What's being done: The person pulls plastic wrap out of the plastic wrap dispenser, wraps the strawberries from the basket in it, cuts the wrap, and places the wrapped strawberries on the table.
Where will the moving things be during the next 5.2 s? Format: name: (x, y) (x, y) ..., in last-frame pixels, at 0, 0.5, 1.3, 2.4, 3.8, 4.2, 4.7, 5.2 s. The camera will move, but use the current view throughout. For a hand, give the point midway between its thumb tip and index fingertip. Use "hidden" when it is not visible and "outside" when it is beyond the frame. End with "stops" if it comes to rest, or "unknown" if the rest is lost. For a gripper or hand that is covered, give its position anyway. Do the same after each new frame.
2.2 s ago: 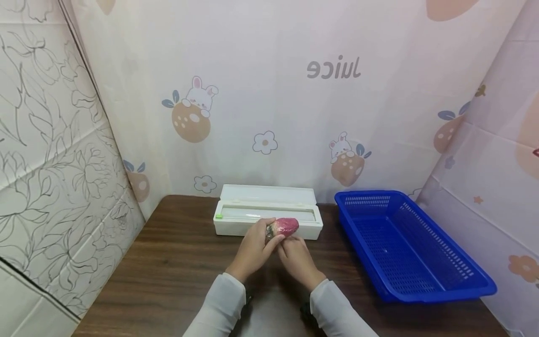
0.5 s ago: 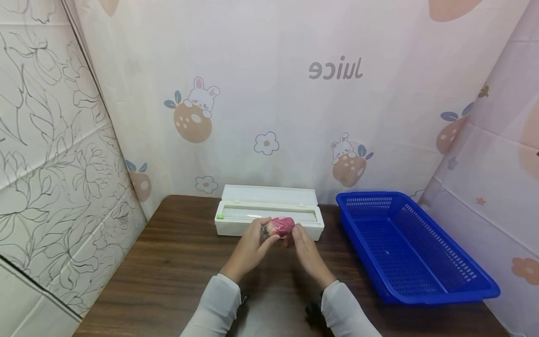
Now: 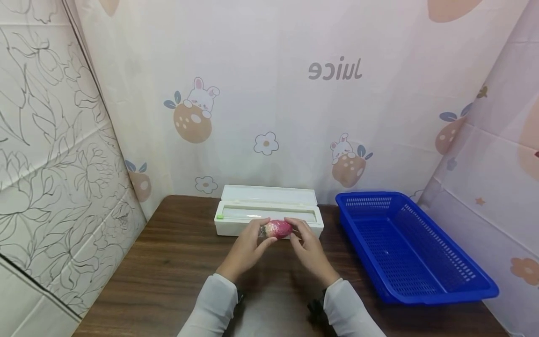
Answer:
plastic-wrapped strawberry: (276, 229) (278, 232) (276, 231) (282, 227) (273, 233) (269, 235) stops
right hand: (296, 227) (294, 230) (291, 227) (299, 222) (293, 228) (289, 231) (284, 229) (283, 234)

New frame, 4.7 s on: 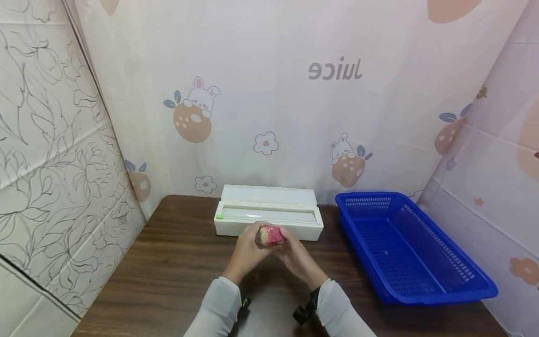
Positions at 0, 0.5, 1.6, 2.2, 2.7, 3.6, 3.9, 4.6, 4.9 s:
plastic-wrapped strawberry: (269, 236) (268, 237) (267, 242) (268, 242) (271, 245) (270, 243) (269, 244) (273, 245) (271, 251)
left hand: (283, 238) (283, 240) (282, 245) (281, 244) (283, 246) (280, 245) (279, 244) (276, 247) (275, 254)
right hand: (284, 229) (283, 234) (286, 240) (286, 240) (287, 238) (284, 240) (282, 244) (287, 251) (287, 257)

